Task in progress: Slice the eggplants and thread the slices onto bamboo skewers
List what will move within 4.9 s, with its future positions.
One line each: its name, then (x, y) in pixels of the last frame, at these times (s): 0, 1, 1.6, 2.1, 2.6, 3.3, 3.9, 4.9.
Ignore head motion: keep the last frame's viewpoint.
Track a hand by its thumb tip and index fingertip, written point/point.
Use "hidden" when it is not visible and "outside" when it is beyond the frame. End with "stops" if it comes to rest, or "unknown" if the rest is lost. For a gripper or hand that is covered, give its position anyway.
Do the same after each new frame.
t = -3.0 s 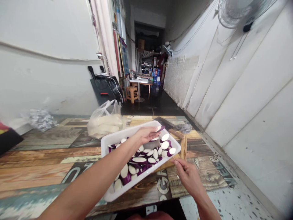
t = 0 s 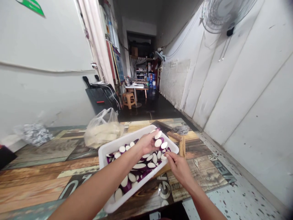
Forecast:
bamboo skewer: hidden hidden hidden (186, 155) (185, 139) (163, 159) (162, 152) (163, 152)
eggplant slice: hidden hidden (158, 144) (150, 135) (152, 138) (153, 134) (152, 135) (157, 137)
left hand: (157, 129)/(158, 132) (159, 149)/(161, 149) (161, 145)/(161, 144) (150, 133)/(151, 132) (153, 137)/(153, 137) (155, 135)/(156, 135) (153, 133)/(154, 134) (159, 137)/(159, 139)
right hand: (169, 155)/(164, 158) (185, 144)/(185, 147) (184, 154)/(186, 152) (186, 153)/(188, 153) (186, 164)/(183, 159) (168, 178)/(165, 171) (168, 166)/(163, 158) (168, 164)/(163, 158)

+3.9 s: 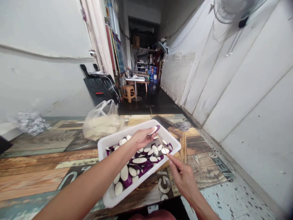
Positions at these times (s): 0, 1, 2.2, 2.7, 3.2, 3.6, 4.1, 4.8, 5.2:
bamboo skewer: (164, 149) (166, 148) (172, 141) (173, 149) (169, 154) (170, 153) (171, 155) (177, 142) (176, 144)
eggplant slice: (154, 130) (160, 133) (172, 147) (173, 154) (170, 163) (171, 163) (173, 164) (178, 146) (178, 149)
eggplant slice: hidden hidden hidden (162, 139) (157, 129) (158, 130) (162, 132) (178, 138) (177, 140)
left hand: (155, 128)/(156, 129) (161, 133)/(161, 134) (155, 152)/(158, 149) (162, 138)/(162, 137) (154, 131)/(155, 130) (157, 131)/(157, 130) (161, 134)/(161, 133) (161, 143)/(164, 141) (167, 152)/(170, 150)
right hand: (170, 162)/(166, 154) (170, 161)/(165, 154) (179, 159)/(174, 157) (181, 167)/(176, 165) (180, 176)/(174, 173) (180, 176)/(174, 172) (182, 176)/(175, 175) (185, 158)/(180, 155) (185, 160)/(180, 157)

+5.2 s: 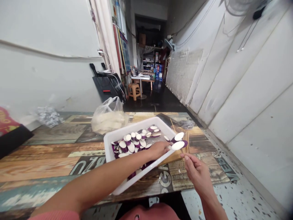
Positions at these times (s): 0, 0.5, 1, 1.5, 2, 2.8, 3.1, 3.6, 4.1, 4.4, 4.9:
bamboo skewer: (178, 141) (175, 150) (172, 153) (172, 153) (172, 153) (172, 152) (172, 150) (174, 146) (184, 140) stops
eggplant slice: (179, 145) (176, 156) (174, 159) (175, 159) (175, 159) (172, 158) (172, 155) (172, 146) (184, 145) stops
eggplant slice: (179, 137) (175, 146) (172, 149) (172, 149) (172, 149) (171, 147) (171, 146) (171, 137) (184, 136) stops
eggplant slice: hidden (160, 129) (159, 128) (160, 128) (161, 128) (163, 128) (163, 128) (168, 132) (180, 130) stops
left hand: (169, 149)/(172, 147) (161, 128)/(161, 127) (160, 127)/(159, 126) (161, 127)/(159, 127) (162, 127)/(160, 127) (164, 128)/(161, 128) (165, 128)/(163, 129) (168, 130)/(168, 132) (159, 159)/(163, 146) (159, 155)/(165, 143) (161, 137)/(164, 136)
right hand: (186, 157)/(181, 154) (185, 167)/(180, 166) (183, 171)/(179, 171) (183, 171)/(178, 171) (183, 171)/(178, 170) (179, 170)/(174, 168) (179, 167)/(174, 165) (179, 157)/(175, 156) (191, 159)/(186, 155) (190, 158)/(186, 155) (192, 160)/(188, 156)

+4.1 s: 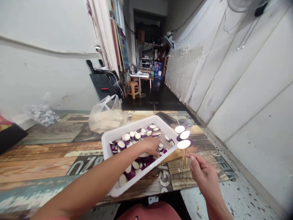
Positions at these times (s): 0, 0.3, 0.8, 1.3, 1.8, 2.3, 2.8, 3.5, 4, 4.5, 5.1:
bamboo skewer: (184, 139) (183, 140) (184, 141) (181, 144) (179, 147) (180, 145) (179, 146) (174, 152) stops
eggplant slice: (184, 144) (183, 145) (184, 145) (182, 149) (180, 152) (181, 151) (181, 152) (177, 157) stops
eggplant slice: (184, 135) (184, 136) (184, 136) (181, 139) (178, 142) (180, 141) (180, 142) (174, 147) stops
eggplant slice: (180, 129) (180, 130) (180, 130) (177, 134) (174, 137) (176, 135) (175, 137) (170, 141) stops
eggplant slice: hidden hidden hidden hidden (161, 131) (165, 142) (164, 139) (158, 127) (161, 128) (160, 126) (161, 125)
left hand: (159, 158)/(163, 145) (158, 154)/(164, 142) (161, 136)/(164, 136) (166, 145)/(166, 143) (163, 132)/(163, 129) (166, 146)/(168, 144) (167, 138)/(167, 139) (162, 127)/(162, 124) (163, 129)/(164, 125) (160, 127)/(161, 124) (160, 126)/(161, 125)

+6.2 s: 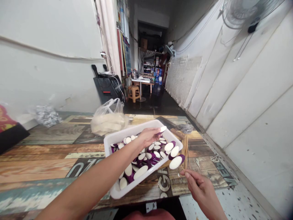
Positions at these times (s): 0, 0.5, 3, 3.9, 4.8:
bamboo skewer: hidden hidden hidden (190, 163) (172, 156)
eggplant slice: hidden hidden hidden (160, 147) (160, 133)
left hand: (161, 130)/(162, 130) (163, 131)/(163, 131) (165, 149)/(167, 144) (163, 150)/(164, 150) (162, 132)/(161, 133)
right hand: (185, 174)/(181, 175) (186, 174)/(182, 175) (186, 157)/(188, 164) (191, 162)/(191, 166) (179, 175)/(176, 166)

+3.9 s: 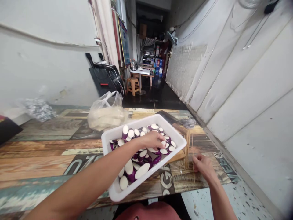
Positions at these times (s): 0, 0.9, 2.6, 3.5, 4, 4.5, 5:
bamboo skewer: (193, 159) (175, 154) hidden (179, 155) stops
eggplant slice: (163, 144) (163, 129) hidden (181, 159) stops
left hand: (166, 147)/(167, 146) (164, 128)/(164, 129) (163, 141)/(164, 141) (168, 133)/(167, 133) (169, 133)/(167, 132) (166, 131)/(166, 130) (167, 130)/(168, 130)
right hand: (194, 158)/(194, 163) (184, 174)/(179, 164) unknown

